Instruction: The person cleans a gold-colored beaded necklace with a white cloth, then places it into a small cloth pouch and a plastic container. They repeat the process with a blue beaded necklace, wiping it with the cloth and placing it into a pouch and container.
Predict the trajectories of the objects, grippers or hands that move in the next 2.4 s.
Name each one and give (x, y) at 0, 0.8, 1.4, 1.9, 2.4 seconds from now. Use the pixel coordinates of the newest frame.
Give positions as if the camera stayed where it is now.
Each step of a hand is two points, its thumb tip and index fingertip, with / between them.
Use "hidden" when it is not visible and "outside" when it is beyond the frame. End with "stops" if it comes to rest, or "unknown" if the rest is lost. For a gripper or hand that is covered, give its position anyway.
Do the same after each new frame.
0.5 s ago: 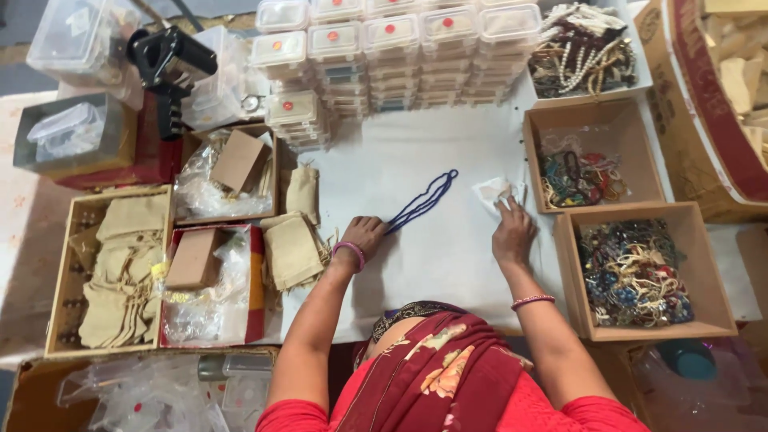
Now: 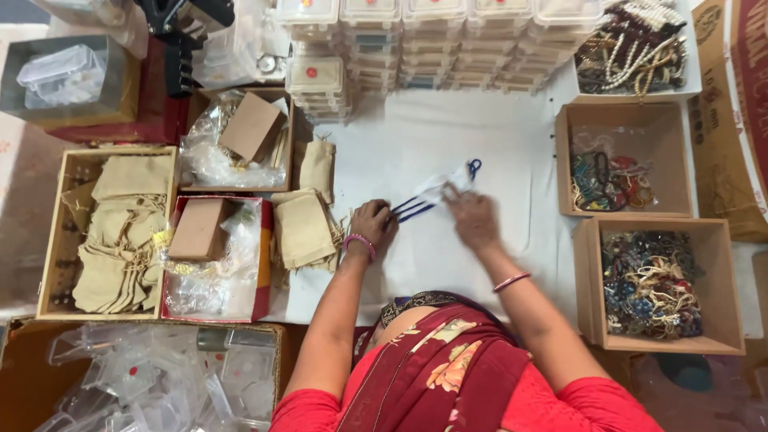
blue beaded necklace: (426, 200) (432, 196) (440, 193) (429, 203) (445, 196)
white wiping cloth: (446, 186) (476, 162) (480, 161) (434, 177) (413, 192)
right hand: (465, 209)/(445, 194) (492, 183)/(479, 167) (492, 186)/(476, 169) (450, 199)/(436, 187) (428, 216)/(409, 206)

